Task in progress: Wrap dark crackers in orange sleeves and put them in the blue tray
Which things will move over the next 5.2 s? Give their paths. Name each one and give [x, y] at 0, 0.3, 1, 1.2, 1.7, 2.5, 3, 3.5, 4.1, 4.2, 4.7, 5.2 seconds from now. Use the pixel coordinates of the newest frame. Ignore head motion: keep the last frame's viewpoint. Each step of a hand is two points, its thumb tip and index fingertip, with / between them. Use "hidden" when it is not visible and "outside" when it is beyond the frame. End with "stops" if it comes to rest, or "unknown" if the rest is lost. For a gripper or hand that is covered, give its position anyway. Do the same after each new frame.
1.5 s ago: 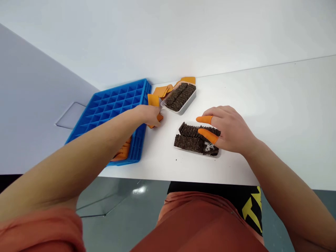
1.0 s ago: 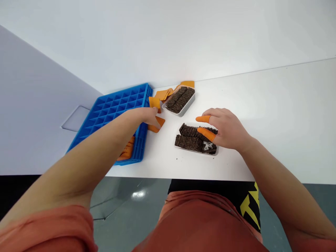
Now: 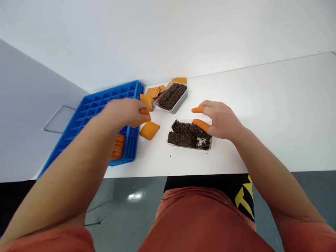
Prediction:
orange sleeve: [142, 118] [175, 104] [193, 113] [191, 119] [194, 126] [191, 128] [190, 123] [193, 126] [191, 124] [192, 126] [198, 124] [187, 120]
left hand: [145, 119]/[143, 115] [169, 103]/[158, 103] [197, 126]/[189, 113] [192, 123]/[191, 123] [205, 134]/[200, 118] [191, 127]/[193, 118] [198, 125]/[188, 106] [199, 130]/[195, 104] [201, 131]/[193, 111] [203, 135]/[194, 113] [205, 135]/[194, 112] [200, 127]/[182, 112]
right hand: [195, 120]/[193, 113] [190, 125]/[191, 105] [190, 117]/[201, 117] [187, 119]/[195, 115] [179, 132]/[206, 127] [189, 131]/[204, 134] [193, 120]/[195, 126] [192, 121]/[198, 124] [185, 122]/[198, 127] [184, 125]/[198, 129] [200, 114]/[201, 123] [196, 112]/[194, 112]

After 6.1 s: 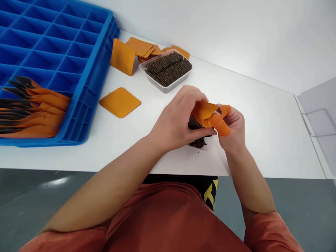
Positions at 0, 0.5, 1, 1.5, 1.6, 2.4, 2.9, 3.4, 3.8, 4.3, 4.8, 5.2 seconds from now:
orange sleeve: [205, 113] [207, 118] [211, 131] [221, 132] [223, 132] [215, 132] [211, 128] [216, 131] [209, 138] [200, 127] stops
left hand: [217, 131]/[209, 105] [213, 130]/[203, 106] [216, 141]/[218, 112] [214, 139]/[228, 115] [211, 134]/[227, 115] [203, 121]/[209, 120] [199, 112]/[202, 117] [204, 122]/[209, 116] [206, 133]/[214, 124] [209, 127]/[206, 121] [216, 128]/[210, 114] [215, 130]/[209, 117]
right hand: [209, 116]/[214, 123] [212, 117]/[210, 111] [204, 131]/[208, 126] [206, 129]/[219, 129] [210, 127]/[222, 127] [211, 131]/[218, 117] [209, 135]/[220, 114] [211, 124]/[220, 120] [202, 130]/[210, 125] [216, 122]/[217, 112] [206, 138]/[207, 119] [206, 135]/[206, 124]

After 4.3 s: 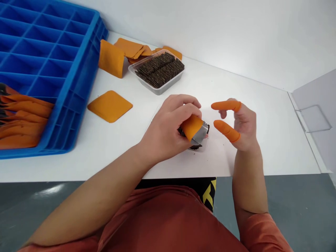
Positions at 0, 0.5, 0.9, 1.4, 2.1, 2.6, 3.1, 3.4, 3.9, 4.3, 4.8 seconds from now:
orange sleeve: [193, 129] [190, 127] [190, 129] [187, 125] [190, 127] [192, 126] [191, 120] [191, 119] [192, 118] [192, 125] [191, 125]
dark cracker: hidden hidden hidden hidden [192, 146] [201, 140] [217, 120] [209, 119] [206, 117] [199, 130] hidden
left hand: [203, 129]/[199, 122] [209, 129]/[203, 116] [209, 132]/[201, 119] [207, 129]/[201, 115] [206, 125]/[201, 113] [200, 122]/[199, 116] [198, 127]/[201, 111] [196, 133]/[202, 91] [194, 128]/[202, 99] [196, 132]/[205, 107] [199, 133]/[203, 105]
right hand: [209, 124]/[210, 112] [201, 139]/[202, 120] [201, 136]/[201, 125] [196, 146]/[199, 141] [192, 144]/[197, 146] [205, 140]/[206, 141] [222, 121]/[226, 120] [217, 122]/[217, 124] [206, 125]/[207, 123] [203, 130]/[200, 123] [206, 133]/[204, 122]

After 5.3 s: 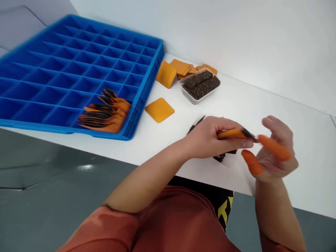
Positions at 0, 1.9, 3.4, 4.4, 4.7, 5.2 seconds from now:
orange sleeve: [234, 134] [110, 123] hidden hidden hidden hidden
orange sleeve: [160, 110] [160, 110] [222, 97] [243, 120] [235, 113] [230, 121]
left hand: [250, 145]/[245, 143] [133, 112]/[128, 120] [215, 87]/[209, 91] [234, 114]/[233, 116] [225, 107]/[224, 110] [232, 134]/[242, 109]
right hand: [238, 150]/[260, 136] [223, 146]/[223, 133] [238, 132]/[237, 127] [256, 120]/[258, 126] [244, 121]/[254, 110] [238, 119]/[247, 124]

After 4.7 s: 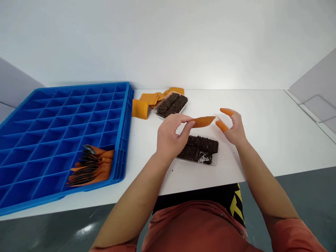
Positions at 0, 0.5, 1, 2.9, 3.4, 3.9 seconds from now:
orange sleeve: [202, 122] [197, 130] [187, 137] [188, 127] [186, 125] [190, 129]
left hand: [192, 120]/[192, 122] [204, 139]/[201, 119] [193, 136]/[188, 130] [194, 126]/[184, 118] [192, 125]/[181, 117] [197, 130]/[186, 120]
right hand: [217, 122]/[221, 110] [201, 128]/[212, 127] [188, 135]/[194, 136] unknown

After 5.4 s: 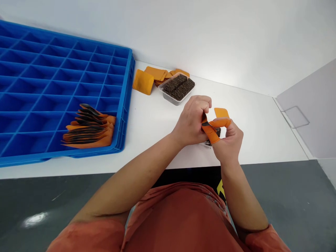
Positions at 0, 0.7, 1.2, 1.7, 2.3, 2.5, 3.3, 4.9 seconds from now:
orange sleeve: [206, 124] [210, 123] [209, 120] [216, 124] [223, 123] [219, 125] [220, 131] [209, 119]
left hand: [222, 126]/[207, 115] [213, 125]/[211, 116] [213, 125]/[207, 116] [215, 126]/[220, 113] [226, 144]/[224, 113] [213, 114]/[215, 114] [213, 115]/[209, 123] [214, 121]/[209, 110]
right hand: [205, 126]/[209, 126] [209, 125]/[216, 134] [215, 124]/[213, 127] [214, 128]/[211, 126] [219, 124]/[225, 125] [215, 125]/[222, 125] [213, 132]/[218, 132] [242, 185]/[234, 155]

